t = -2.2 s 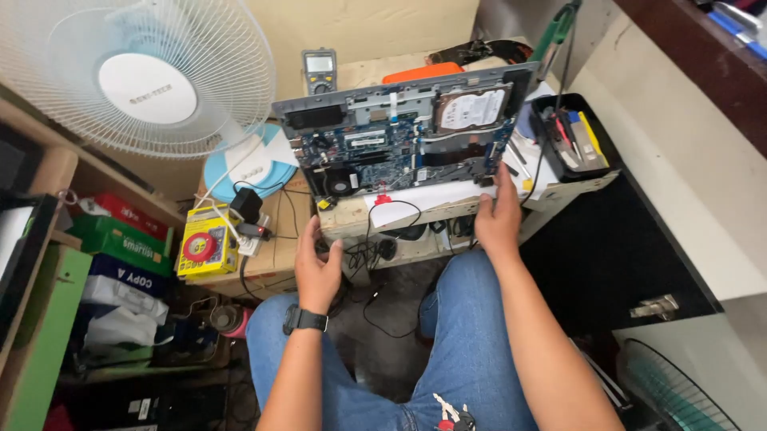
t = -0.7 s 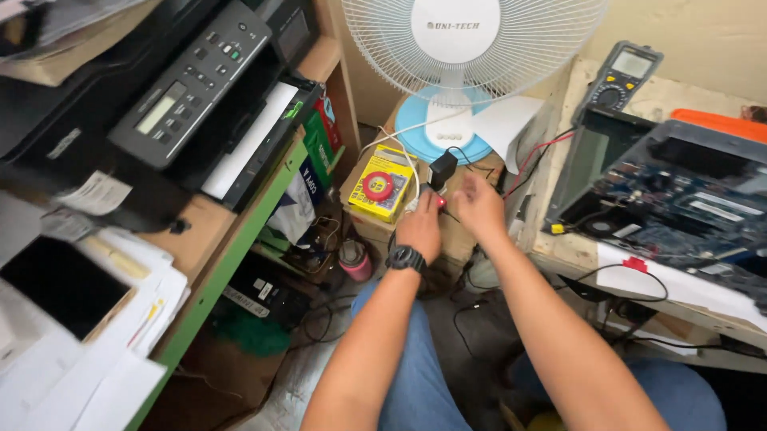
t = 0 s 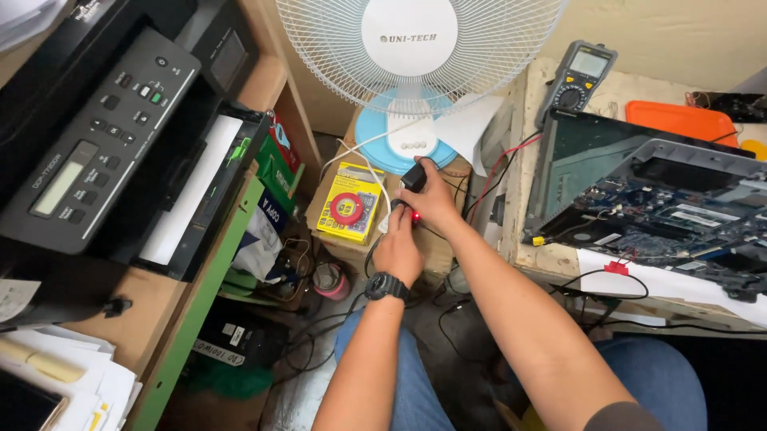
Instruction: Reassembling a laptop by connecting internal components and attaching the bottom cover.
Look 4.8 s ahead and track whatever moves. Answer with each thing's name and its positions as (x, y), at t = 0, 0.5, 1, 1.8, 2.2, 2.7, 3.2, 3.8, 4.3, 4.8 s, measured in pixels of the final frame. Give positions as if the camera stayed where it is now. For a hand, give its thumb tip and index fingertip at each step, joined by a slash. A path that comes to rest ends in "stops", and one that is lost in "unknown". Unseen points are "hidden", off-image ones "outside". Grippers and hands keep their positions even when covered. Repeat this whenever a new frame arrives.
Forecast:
black power adapter with white plug: (415, 178) (414, 179) (426, 170) (524, 348) (553, 379) (558, 370) (527, 375) (517, 364) stops
red wire connector with black cable: (616, 268) (616, 268) (616, 268) (616, 268) (616, 268) (616, 268) (616, 268) (616, 268) (613, 273) (628, 280)
left hand: (410, 248)/(412, 211) (408, 250)/(411, 213) (408, 253)/(410, 214) (421, 263)/(425, 242) (512, 351)/(521, 343) (541, 347)/(535, 330) (523, 332)/(531, 330) (507, 323)/(523, 333) (508, 325)/(522, 335) (513, 328)/(526, 338)
right hand: (394, 194)/(415, 157) (396, 196)/(415, 158) (403, 181)/(429, 147) (497, 375)/(524, 303) (564, 373)/(549, 335) (563, 347)/(549, 332) (541, 367)/(531, 337) (609, 294)/(599, 277) (603, 270)/(602, 276) (618, 277)/(615, 281)

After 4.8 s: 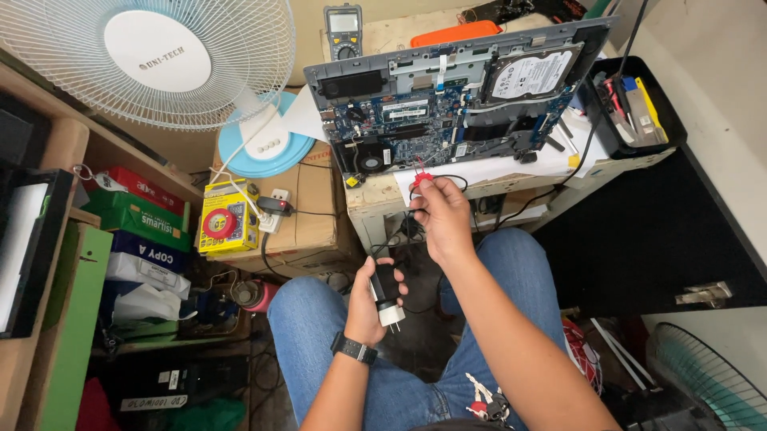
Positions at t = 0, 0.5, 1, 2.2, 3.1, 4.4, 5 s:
black power adapter with white plug: (385, 287) (386, 288) (387, 287) (386, 288) (385, 288) (382, 288) (363, 278)
left hand: (371, 258)/(391, 262) (373, 259)/(393, 262) (373, 258)/(393, 262) (373, 258)/(392, 263) (371, 259)/(391, 264) (370, 258)/(389, 262) (341, 253)/(370, 251)
right hand: (422, 180)/(423, 184) (416, 175)/(416, 169) (419, 176)/(418, 169) (417, 176)/(417, 169) (416, 179)/(416, 174) (419, 178)/(418, 172) (387, 248)/(384, 229)

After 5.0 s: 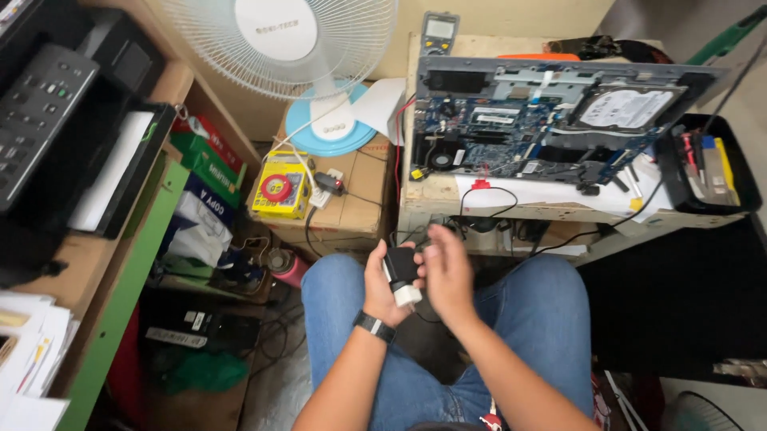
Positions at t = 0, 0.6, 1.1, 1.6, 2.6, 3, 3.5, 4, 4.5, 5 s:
black power adapter with white plug: (401, 269) (393, 269) (393, 269) (392, 274) (390, 275) (392, 274) (394, 273) (412, 257) (389, 247) (360, 202)
left hand: (386, 241)/(414, 246) (382, 244)/(398, 242) (372, 251)/(389, 237) (363, 245)/(390, 234) (362, 243)/(392, 233) (363, 242)/(393, 233) (368, 242)/(396, 235) (399, 253)/(408, 239) (398, 273)/(386, 245) (354, 223)/(348, 196)
right hand: (433, 246)/(434, 228) (402, 261)/(394, 240) (393, 271)/(390, 239) (391, 276)/(386, 243) (391, 281)/(389, 246) (391, 280)/(389, 245) (394, 276)/(393, 244) (406, 256)/(424, 232) (394, 251)/(407, 223) (352, 195)/(373, 183)

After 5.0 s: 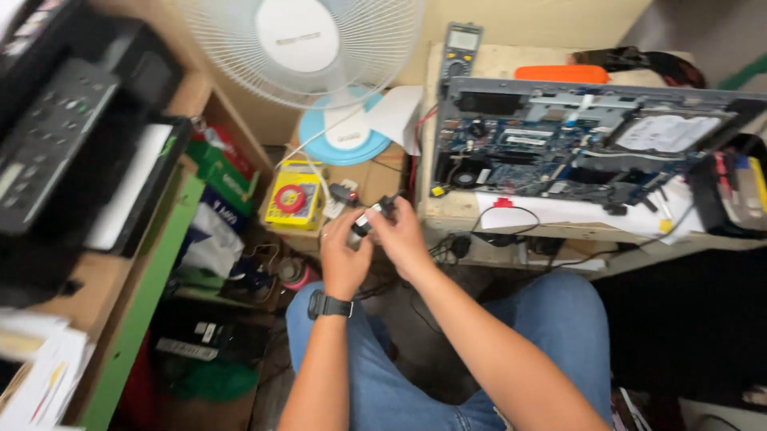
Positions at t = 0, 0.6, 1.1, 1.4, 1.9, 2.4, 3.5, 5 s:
black power adapter with white plug: (375, 215) (354, 226) (365, 223) (362, 221) (363, 153) (355, 155) (349, 157) (344, 163)
left hand: (369, 238)/(364, 211) (349, 244)/(342, 224) (366, 237)/(356, 221) (360, 234)/(352, 219) (347, 228)/(322, 219) (367, 223)/(347, 208) stops
right hand: (368, 209)/(388, 195) (340, 243)/(369, 205) (351, 240)/(380, 206) (350, 234)/(379, 203) (351, 159)/(378, 137) (342, 158)/(370, 137) (336, 168)/(362, 144) (337, 178)/(358, 147)

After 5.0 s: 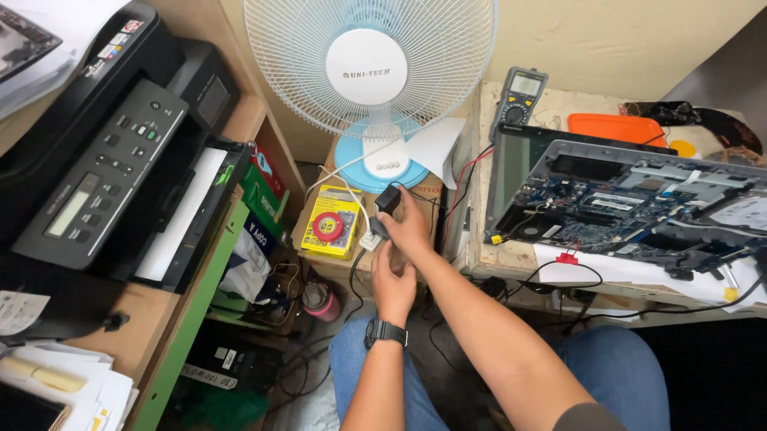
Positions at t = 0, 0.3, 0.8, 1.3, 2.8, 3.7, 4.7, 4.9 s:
black power adapter with white plug: (387, 200) (386, 200) (387, 198) (389, 196) (392, 195) (389, 197) (406, 190) (413, 197)
left hand: (409, 264)/(389, 241) (410, 265)/(389, 237) (412, 266)/(391, 240) (411, 264)/(393, 237) (400, 260)/(387, 232) (393, 254)/(389, 223) stops
right hand: (379, 215)/(401, 185) (380, 215)/(400, 186) (378, 214)/(401, 185) (379, 212)/(402, 184) (381, 211)/(405, 183) (380, 212)/(403, 184) (394, 205)/(422, 178) (401, 211)/(432, 183)

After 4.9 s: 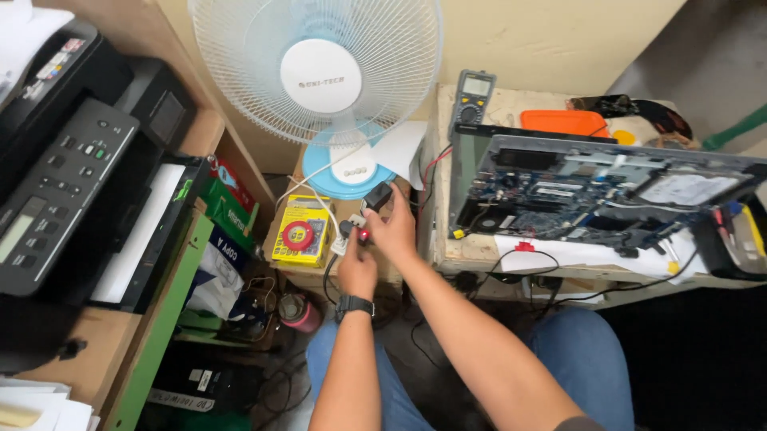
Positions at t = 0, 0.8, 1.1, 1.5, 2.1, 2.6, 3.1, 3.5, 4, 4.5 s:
black power adapter with white plug: (376, 198) (458, 302) (451, 304) (458, 307) (443, 311) stops
left hand: (363, 252)/(354, 228) (403, 294)/(404, 284) (436, 304)/(435, 284) (456, 320)/(445, 283) (447, 316)/(433, 282) (450, 317)/(436, 282) stops
right hand: (366, 212)/(394, 183) (456, 325)/(467, 277) (455, 337)/(462, 289) (470, 331)/(469, 289) (552, 250)/(556, 244) (534, 239)/(537, 241) stops

